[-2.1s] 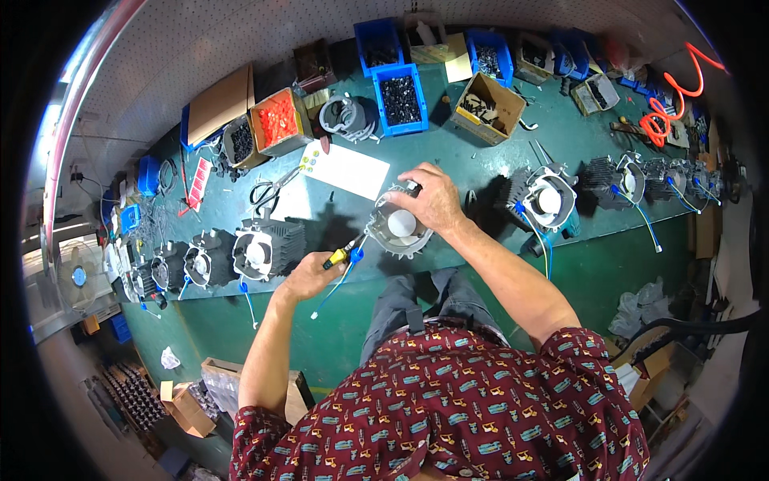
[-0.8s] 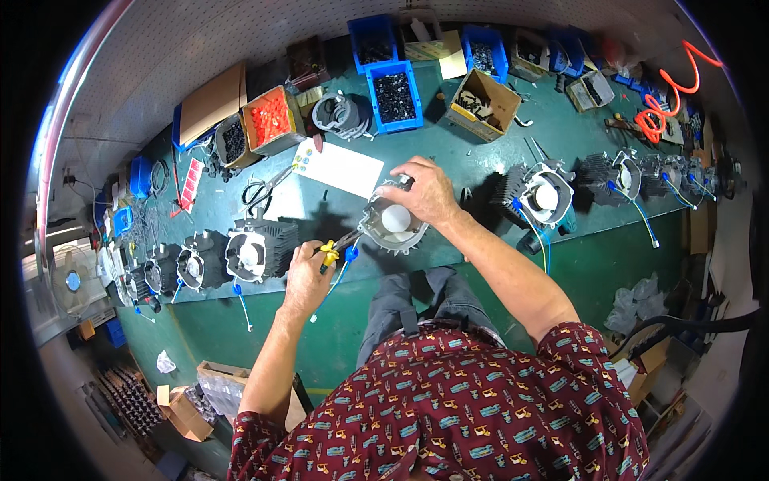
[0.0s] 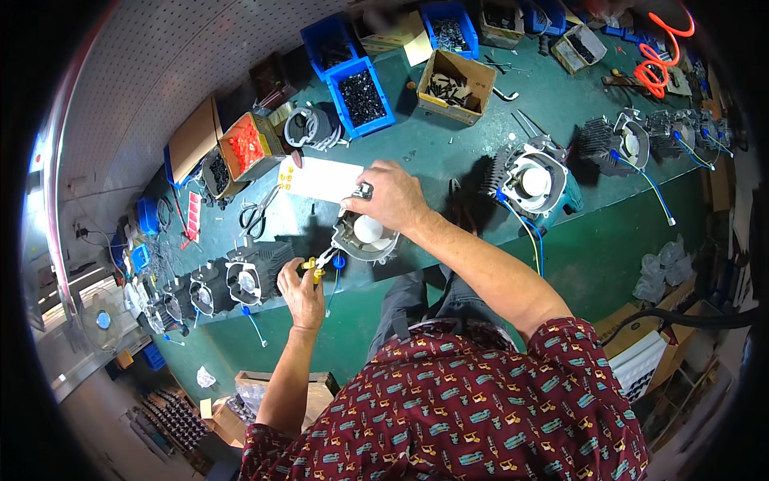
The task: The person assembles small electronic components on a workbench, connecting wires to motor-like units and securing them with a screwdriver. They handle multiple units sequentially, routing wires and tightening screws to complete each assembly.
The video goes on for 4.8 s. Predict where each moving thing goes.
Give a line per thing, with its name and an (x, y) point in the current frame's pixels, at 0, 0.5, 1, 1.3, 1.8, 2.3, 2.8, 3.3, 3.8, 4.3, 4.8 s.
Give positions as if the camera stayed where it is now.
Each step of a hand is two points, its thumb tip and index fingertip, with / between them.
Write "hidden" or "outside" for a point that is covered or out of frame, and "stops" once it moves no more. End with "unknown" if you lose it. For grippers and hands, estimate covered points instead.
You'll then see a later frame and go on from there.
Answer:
finned metal housing with white center and wire lead: (368, 230) (365, 232) (364, 245) (370, 249) (371, 252) (371, 254) (371, 251) (372, 251) (371, 248) (363, 246) (364, 238)
yellow and black handled pliers: (316, 267) (315, 277) (333, 293) (332, 290) (334, 293) (339, 296) (346, 292) (344, 296) (348, 291) (352, 282) (341, 300)
left hand: (317, 278)/(312, 268) (320, 291)/(317, 288) (330, 306)/(348, 313) (318, 295)/(347, 305) (316, 294)/(340, 306) (328, 298)/(348, 306) (347, 299)/(358, 307) (333, 295)/(351, 302) (346, 292)/(360, 300) (364, 287)/(378, 291) (348, 309)/(360, 310)
right hand: (349, 207)/(364, 187) (346, 208)/(360, 189) (343, 224)/(345, 206) (340, 243)/(339, 228) (341, 254)/(339, 239) (341, 256)/(339, 244) (342, 247)/(340, 237) (341, 251)/(340, 242) (341, 241)/(339, 231) (343, 225)/(343, 215) (348, 208)/(348, 203)

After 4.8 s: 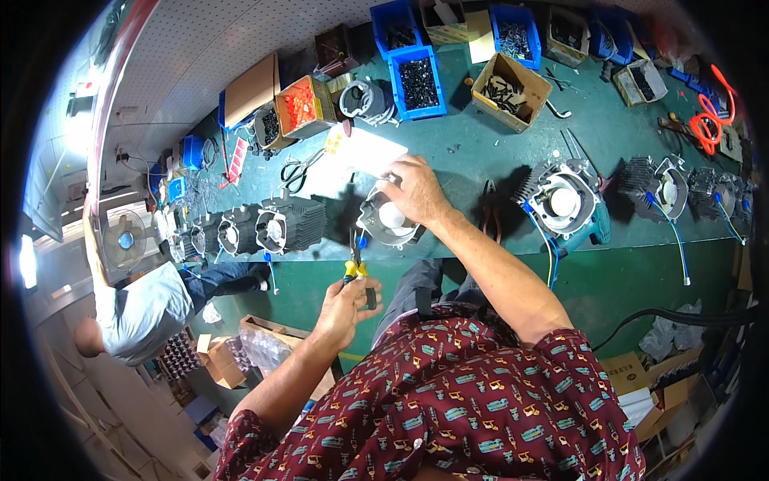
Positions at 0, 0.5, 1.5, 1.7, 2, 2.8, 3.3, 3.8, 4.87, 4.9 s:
finned metal housing with white center and wire lead: (392, 215) (397, 206) (415, 198) (414, 197) (413, 195) (409, 199) (400, 207) stops
yellow and black handled pliers: (356, 267) (337, 251) (359, 194) stops
left hand: (360, 277)/(371, 281) (342, 270)/(344, 262) (373, 230)/(375, 233) (380, 222)/(384, 227) (386, 208)/(388, 211) (376, 208)/(378, 204) (372, 218)/(370, 216) (368, 217)/(368, 214) (363, 216)/(359, 215) (363, 216)/(358, 215)
right hand: (383, 184)/(384, 179) (387, 176)/(392, 169) (378, 258)/(381, 260) (379, 258)/(389, 261) (380, 259)/(391, 262) (402, 177)/(416, 151) (394, 185)/(409, 161) stops

